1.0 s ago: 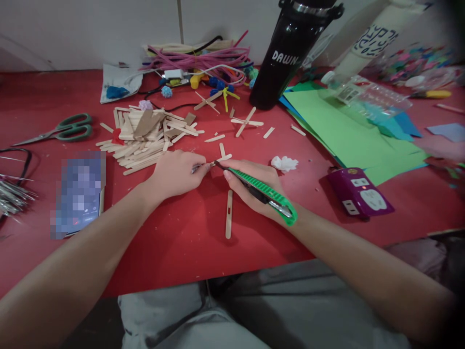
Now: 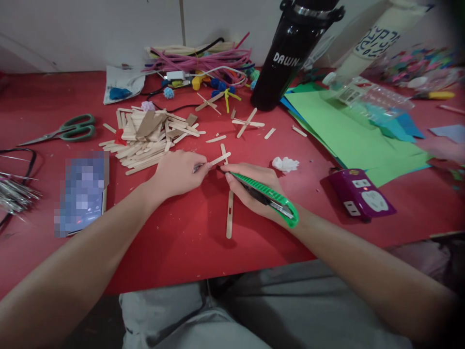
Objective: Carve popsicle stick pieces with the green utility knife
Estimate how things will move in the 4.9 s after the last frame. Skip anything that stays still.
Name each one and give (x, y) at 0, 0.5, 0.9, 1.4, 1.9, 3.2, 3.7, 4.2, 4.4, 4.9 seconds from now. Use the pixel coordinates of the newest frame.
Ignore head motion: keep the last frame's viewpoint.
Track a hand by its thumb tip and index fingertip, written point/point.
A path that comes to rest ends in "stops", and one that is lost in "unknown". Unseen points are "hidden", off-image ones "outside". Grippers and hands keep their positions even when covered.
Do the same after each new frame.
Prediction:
right hand: (232, 180)/(221, 173) (230, 179)/(220, 168) (231, 181)/(219, 171) (232, 179)/(221, 168) (231, 179)/(220, 171) (234, 175)/(225, 164) (234, 177)/(223, 169) (234, 177)/(225, 170) (233, 177)/(224, 167) (234, 177)/(224, 166)

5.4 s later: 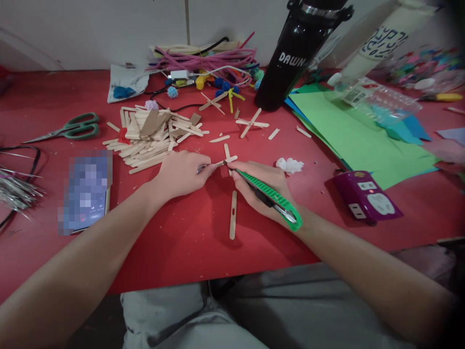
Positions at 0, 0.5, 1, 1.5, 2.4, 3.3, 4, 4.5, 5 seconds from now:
green utility knife: (269, 195) (272, 194) (270, 194) (272, 192) (272, 192) (272, 192) (269, 194) (277, 188) (276, 186)
right hand: (238, 178)/(228, 169) (238, 178)/(229, 167) (238, 178)/(229, 169) (238, 177)/(230, 168) (237, 178)/(229, 168) (238, 177)/(229, 166) (238, 177)/(228, 168) (243, 173)/(236, 160) (245, 170)/(238, 151)

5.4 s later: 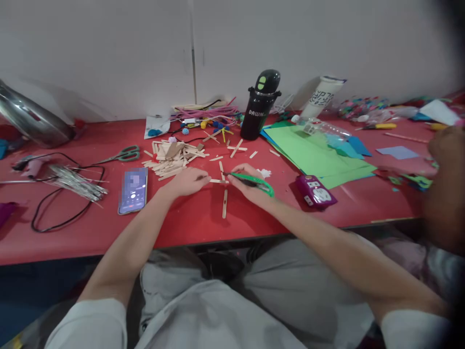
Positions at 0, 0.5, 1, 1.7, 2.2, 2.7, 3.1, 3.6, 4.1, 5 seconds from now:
green utility knife: (252, 181) (272, 168) (277, 169) (262, 219) (285, 175) (274, 170) (268, 172) (271, 181) stops
wooden popsicle stick: (217, 181) (218, 192) (201, 139) (88, 111) (233, 174) (235, 187) stops
left hand: (211, 179)/(202, 187) (213, 187)/(197, 190) (196, 152)/(188, 166) (66, 95)/(106, 129) (228, 171)/(213, 177) (231, 183)/(218, 191) stops
right hand: (229, 177)/(232, 175) (247, 173)/(257, 184) (250, 179)/(253, 185) (236, 208)/(231, 209) (253, 176)/(256, 181) (245, 173)/(255, 179) (243, 178)/(246, 180) (242, 179)/(238, 182) stops

